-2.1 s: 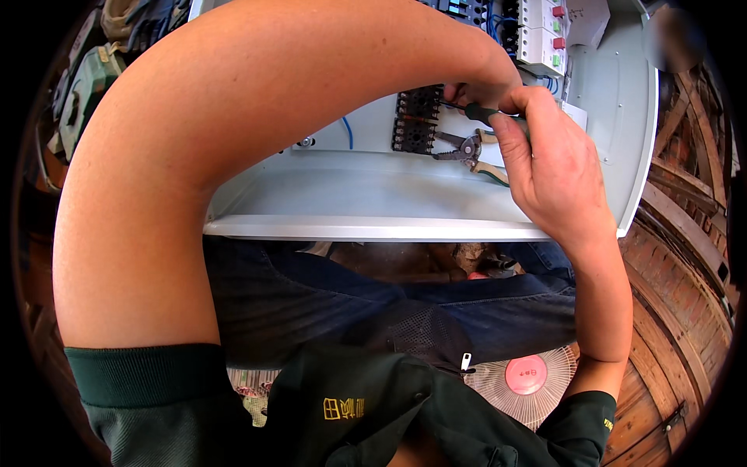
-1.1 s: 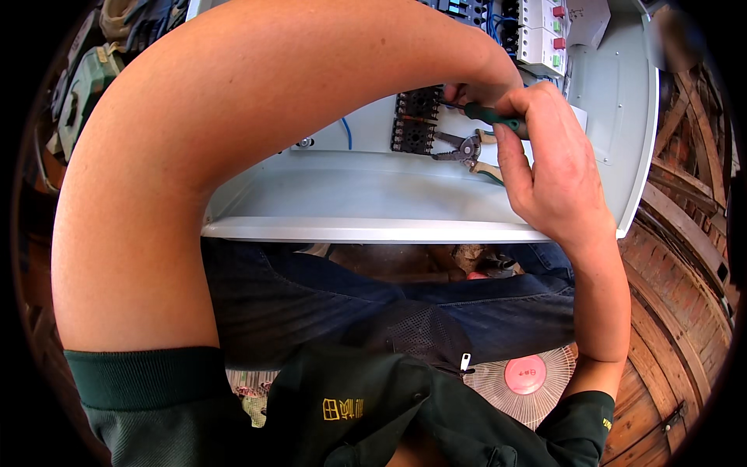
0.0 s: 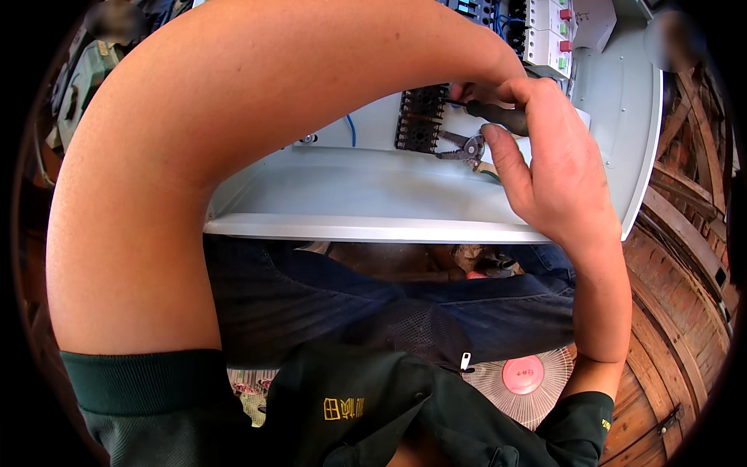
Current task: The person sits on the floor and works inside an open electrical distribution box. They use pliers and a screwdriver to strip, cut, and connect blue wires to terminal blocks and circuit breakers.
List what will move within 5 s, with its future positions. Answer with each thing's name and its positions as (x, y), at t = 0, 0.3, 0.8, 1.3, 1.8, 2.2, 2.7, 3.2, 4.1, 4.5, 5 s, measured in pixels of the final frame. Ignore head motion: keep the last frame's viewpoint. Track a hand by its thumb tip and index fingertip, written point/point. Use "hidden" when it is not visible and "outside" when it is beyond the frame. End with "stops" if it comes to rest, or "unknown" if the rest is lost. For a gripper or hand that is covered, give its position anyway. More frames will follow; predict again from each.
left hand: (493, 113)/(480, 104) (490, 109)/(476, 107) (491, 111)/(478, 107) (495, 115)/(481, 106) (495, 117)/(480, 101) (486, 114)/(475, 103) (479, 104)/(474, 104) (477, 103)/(469, 102) (478, 110)/(467, 103) (477, 111)/(464, 102) (485, 111)/(468, 102)
right hand: (502, 125)/(505, 95) (513, 129)/(513, 102) (504, 133)/(513, 111) (513, 126)/(511, 98) (510, 130)/(507, 106) (514, 136)/(511, 111) (517, 127)/(522, 106) (500, 123)/(507, 108) (494, 125)/(500, 99) (502, 128)/(509, 103) (494, 114)/(534, 106)

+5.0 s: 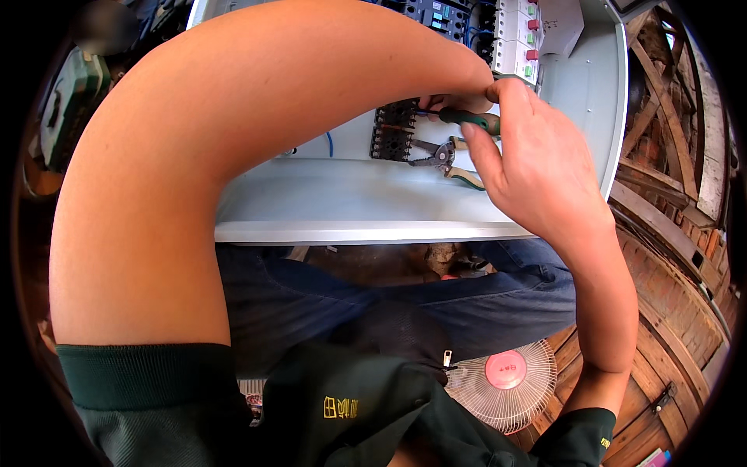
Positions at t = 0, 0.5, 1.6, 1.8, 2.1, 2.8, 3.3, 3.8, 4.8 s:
green and black screwdriver: (458, 117) (456, 120) (488, 124) (514, 180) (497, 187) stops
bent length of blue wire: hidden hidden hidden (468, 61) (469, 101) (450, 108) (452, 114) (444, 117) (461, 121)
left hand: (457, 120)/(441, 112) (465, 122)/(445, 115) (440, 112)/(438, 113) (446, 111)/(465, 122) (416, 127)/(429, 115) (453, 37)/(462, 26) (459, 52)/(459, 22) (461, 47)/(462, 22) (448, 103)/(447, 91)
right hand: (467, 124)/(504, 116) (465, 135)/(495, 121) (511, 126)/(537, 134) (530, 181)/(535, 180) (514, 187)/(521, 182) (453, 99)/(459, 119) (453, 109)/(458, 120) (444, 129)/(453, 122) (463, 126)/(460, 115)

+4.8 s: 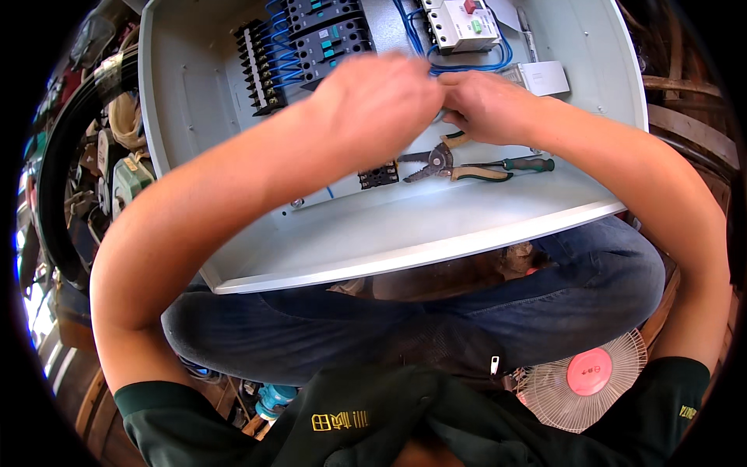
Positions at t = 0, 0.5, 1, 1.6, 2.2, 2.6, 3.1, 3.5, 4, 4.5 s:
bent length of blue wire: (439, 117) (417, 123) (434, 111) (435, 100) (433, 104) (432, 115) stops
left hand: (408, 110)/(401, 99) (384, 137)/(389, 130) (411, 133)/(402, 123) (428, 127)/(421, 119) (423, 128)/(425, 125) (413, 130)/(401, 122) (392, 128)/(392, 124) (392, 122)/(396, 118) (398, 113)/(417, 66) (403, 108)/(417, 65)
right hand: (452, 119)/(444, 109) (449, 124)/(444, 117) (444, 105)/(447, 97) (438, 106)/(447, 107) (437, 109)/(444, 115) (438, 108)/(450, 114) (434, 107)/(448, 117) (437, 105)/(449, 116) (441, 93)/(444, 111) (436, 96)/(448, 110)

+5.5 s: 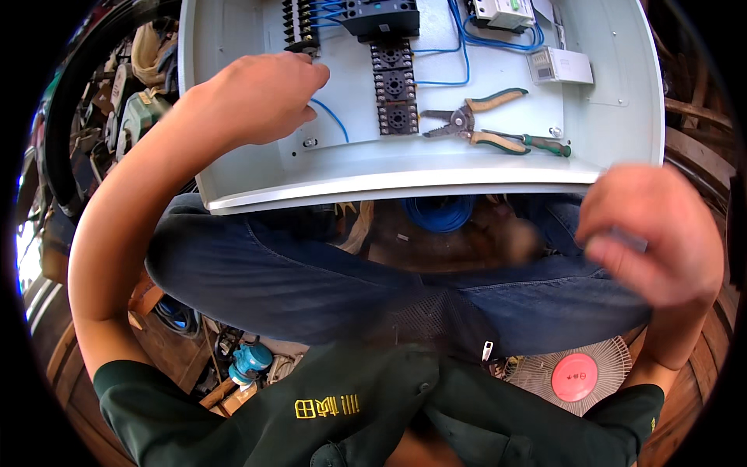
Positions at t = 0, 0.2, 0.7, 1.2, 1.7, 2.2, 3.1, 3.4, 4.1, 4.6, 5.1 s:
wire stripper pliers with beige and green handles: (462, 121) (462, 121) (462, 121) (462, 121) (462, 121) hidden (522, 263) (517, 263) (511, 265) (492, 288) (538, 285)
coiled blue wire with a free end: (439, 214) (439, 214) (470, 248) (512, 298) (483, 308) (479, 289) (499, 254) (496, 255) (484, 264) (484, 271) (479, 257)
left hand: (299, 111)/(307, 84) (323, 109)/(336, 65) (355, 200)/(379, 158) (465, 329)/(496, 288) (458, 323)/(472, 303) (464, 303)/(481, 287) (496, 269)/(497, 257) (490, 267)/(491, 262) (501, 289)/(492, 270) (505, 302)/(475, 281) (496, 292)/(450, 275)
right hand: (586, 255)/(590, 233) (507, 247)/(515, 242) (398, 197)/(394, 183) (523, 300)/(542, 282) (515, 108)/(508, 101) (706, 231)/(704, 207) (527, 295)/(572, 248) (523, 295)/(565, 248) (515, 306)/(542, 254) (481, 316)/(513, 272) (500, 305)/(550, 271)

